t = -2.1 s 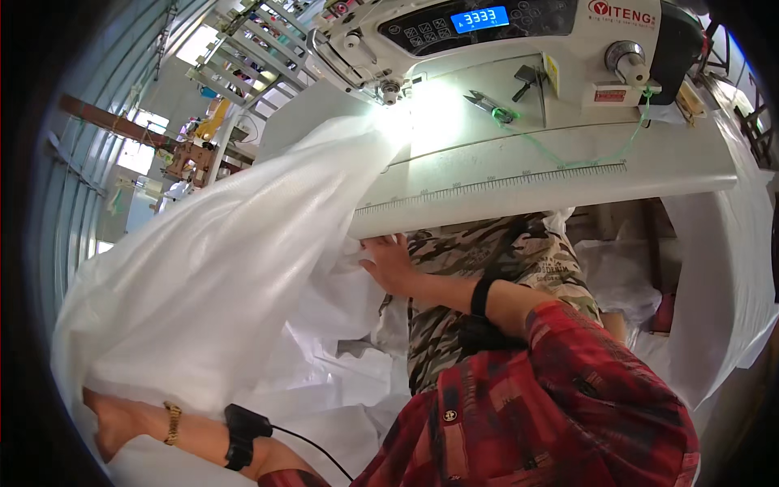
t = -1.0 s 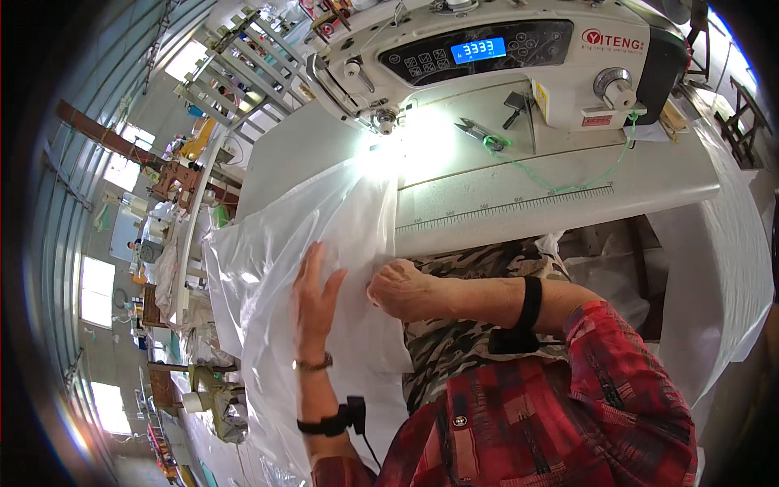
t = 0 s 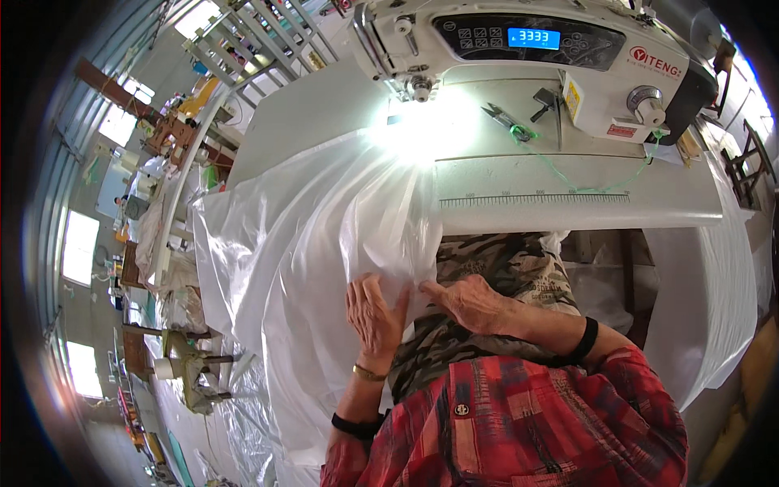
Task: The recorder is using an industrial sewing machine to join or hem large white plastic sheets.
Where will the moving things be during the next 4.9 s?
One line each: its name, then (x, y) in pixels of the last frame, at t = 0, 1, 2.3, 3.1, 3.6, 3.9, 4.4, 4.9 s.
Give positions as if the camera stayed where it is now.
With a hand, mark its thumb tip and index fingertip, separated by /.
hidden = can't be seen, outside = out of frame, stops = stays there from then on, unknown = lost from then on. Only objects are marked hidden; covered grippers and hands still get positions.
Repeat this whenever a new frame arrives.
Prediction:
large white plastic sheet: (314, 256) (326, 262) (326, 265) (355, 254) (338, 248) (337, 248) (338, 243) (320, 230)
left hand: (396, 288)/(381, 274) (407, 278)/(400, 280) (400, 272)/(395, 271) (338, 256)/(339, 247) (431, 279)/(425, 280) (420, 278)/(415, 279) (349, 163)/(341, 169) (426, 154)/(401, 158)
right hand: (450, 303)/(428, 277) (436, 290)/(438, 291) (418, 330)/(426, 317) (460, 267)/(474, 256) (431, 316)/(438, 309) (440, 270)/(436, 260) (426, 245)/(425, 238) (426, 248)/(428, 239)

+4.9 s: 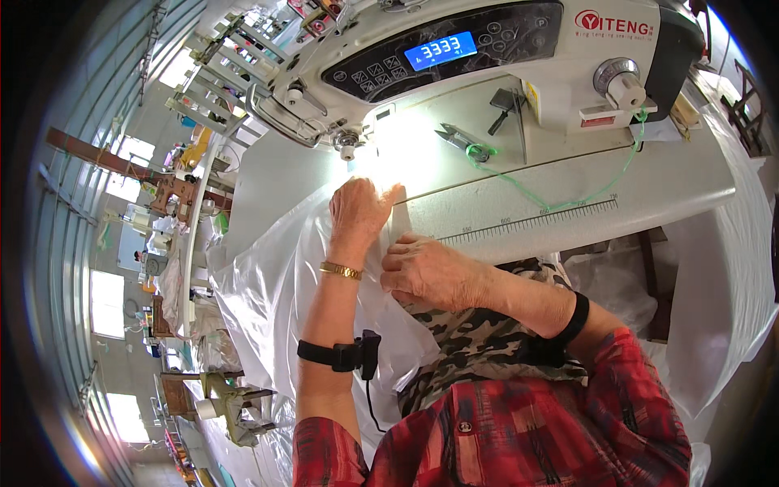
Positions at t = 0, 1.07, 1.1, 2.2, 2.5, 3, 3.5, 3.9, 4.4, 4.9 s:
large white plastic sheet: (298, 292) (297, 302) (298, 302) (308, 300) (308, 302) (304, 307) (308, 307) (303, 296) (308, 299) (311, 309)
left hand: (391, 190)/(368, 200) (379, 191)/(377, 184) (379, 191)/(378, 183) (386, 194)/(380, 189) (386, 187)/(381, 178) (387, 185)/(384, 191) (382, 198)/(379, 189) (382, 197)/(382, 184) (383, 191)/(381, 174) (417, 323)/(387, 299)
right hand: (398, 294)/(398, 286) (399, 169)/(387, 161) (399, 168)/(386, 161) (385, 171)/(392, 168) (389, 166)/(391, 163) (408, 181)/(403, 175) (402, 178)/(400, 172) (402, 174)/(405, 172) (406, 181)/(409, 172) (440, 326)/(451, 312)

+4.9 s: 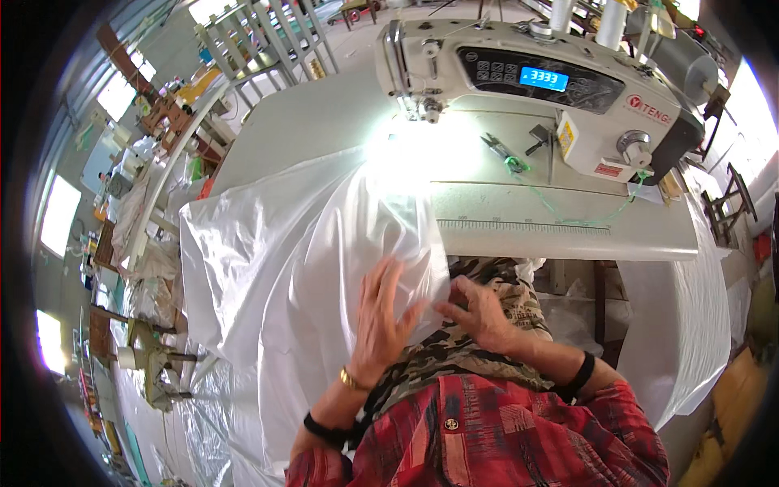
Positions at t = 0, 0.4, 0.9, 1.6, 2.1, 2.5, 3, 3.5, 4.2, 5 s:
large white plastic sheet: (310, 262) (312, 261) (327, 288) (319, 303) (323, 302) (325, 300) (322, 305) (325, 305) (321, 304) (320, 291)
left hand: (421, 298)/(400, 267) (359, 354)/(353, 349) (338, 374)/(333, 366) (365, 344)/(361, 342) (371, 336)/(366, 335) (404, 344)/(383, 349) (392, 338)/(382, 343) (394, 337)/(394, 347) (406, 338)/(399, 343) (387, 329)/(384, 335)
right hand: (437, 308)/(447, 298) (418, 338)/(414, 325) (503, 319)/(502, 310) (394, 352)/(393, 339) (403, 357)/(405, 343) (402, 395)/(410, 387) (396, 361)/(399, 358) (402, 376)/(399, 367) (485, 330)/(489, 325) (411, 369)/(410, 355)

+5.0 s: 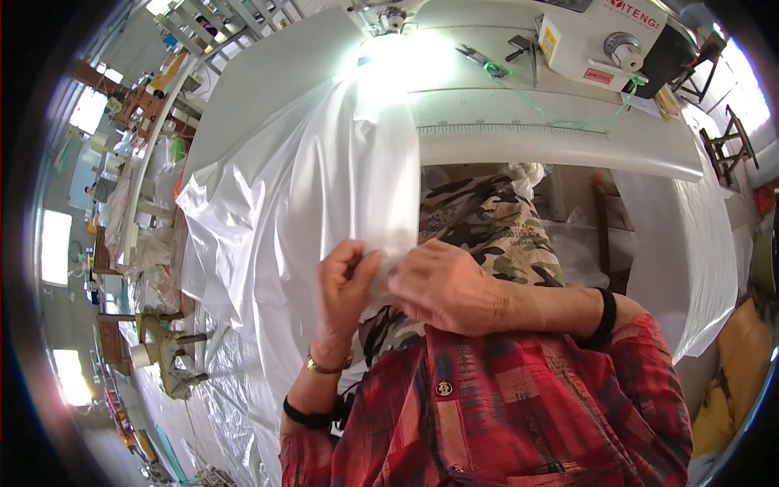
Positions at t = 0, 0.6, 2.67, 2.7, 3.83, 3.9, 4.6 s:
large white plastic sheet: (298, 219) (277, 197) (288, 222) (288, 221) (281, 172) (278, 170) (312, 211)
left hand: (375, 253)/(373, 261) (366, 258)/(356, 259) (366, 258)/(362, 240) (368, 258)/(365, 241) (390, 160)/(387, 158) (389, 149)/(388, 150) (416, 194)/(415, 169)
right hand: (405, 295)/(402, 278) (300, 256)/(290, 247) (387, 117)/(391, 96) (386, 115)/(390, 94) (391, 103)/(404, 87) (394, 101)/(405, 87) (412, 103)/(404, 81)

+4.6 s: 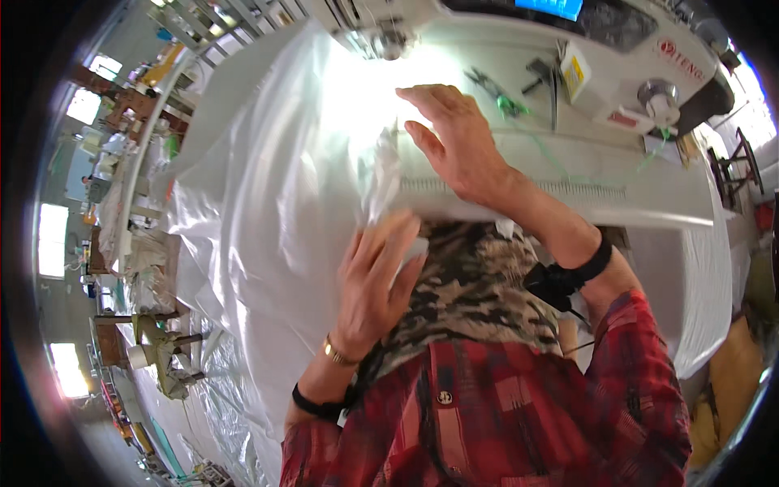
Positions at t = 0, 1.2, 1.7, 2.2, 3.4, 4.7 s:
large white plastic sheet: (280, 213) (280, 213) (280, 213) (280, 213) (304, 246) (299, 253)
left hand: (412, 255)/(412, 231) (360, 451)/(356, 430) outside (373, 348)/(382, 330) (281, 277)/(260, 262) (359, 309)/(339, 287)
right hand: (411, 142)/(403, 115) (599, 414)/(598, 411) (629, 421)/(628, 422) (524, 308)/(519, 292) (522, 309)/(526, 307) (379, 320)/(376, 314)

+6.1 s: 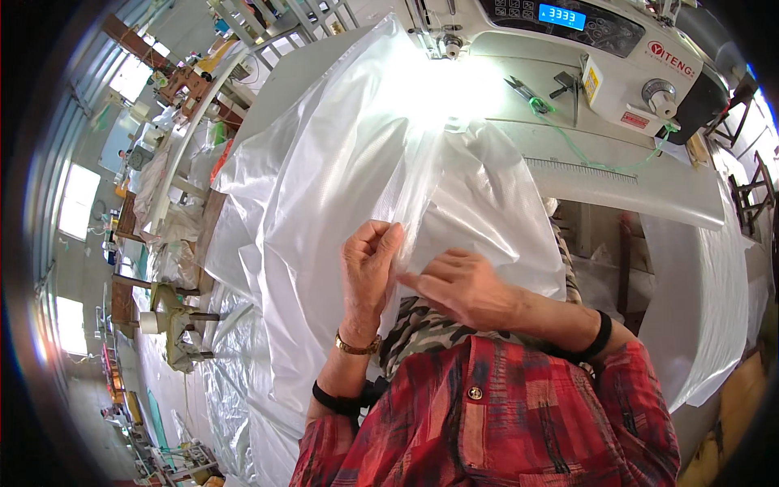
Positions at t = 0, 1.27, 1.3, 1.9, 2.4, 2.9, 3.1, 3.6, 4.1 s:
large white plastic sheet: (347, 213) (324, 222) (326, 221) (316, 174) (322, 209) (316, 224) (317, 222) (321, 223) (331, 199)
left hand: (396, 228)/(402, 236) (421, 246)/(416, 255) (415, 248)/(410, 256) (375, 232)/(366, 228) (393, 263)/(388, 265) (397, 266)/(399, 253) (402, 256)/(400, 245) (391, 255)/(390, 245) (419, 265)/(425, 247)
right hand: (436, 287)/(416, 265) (417, 336)/(418, 321) (417, 337)/(416, 321) (309, 282)/(290, 264) (429, 250)/(433, 242) (421, 219)/(420, 213) (422, 222)/(422, 215) (426, 185)/(431, 169) (427, 134)/(449, 115)

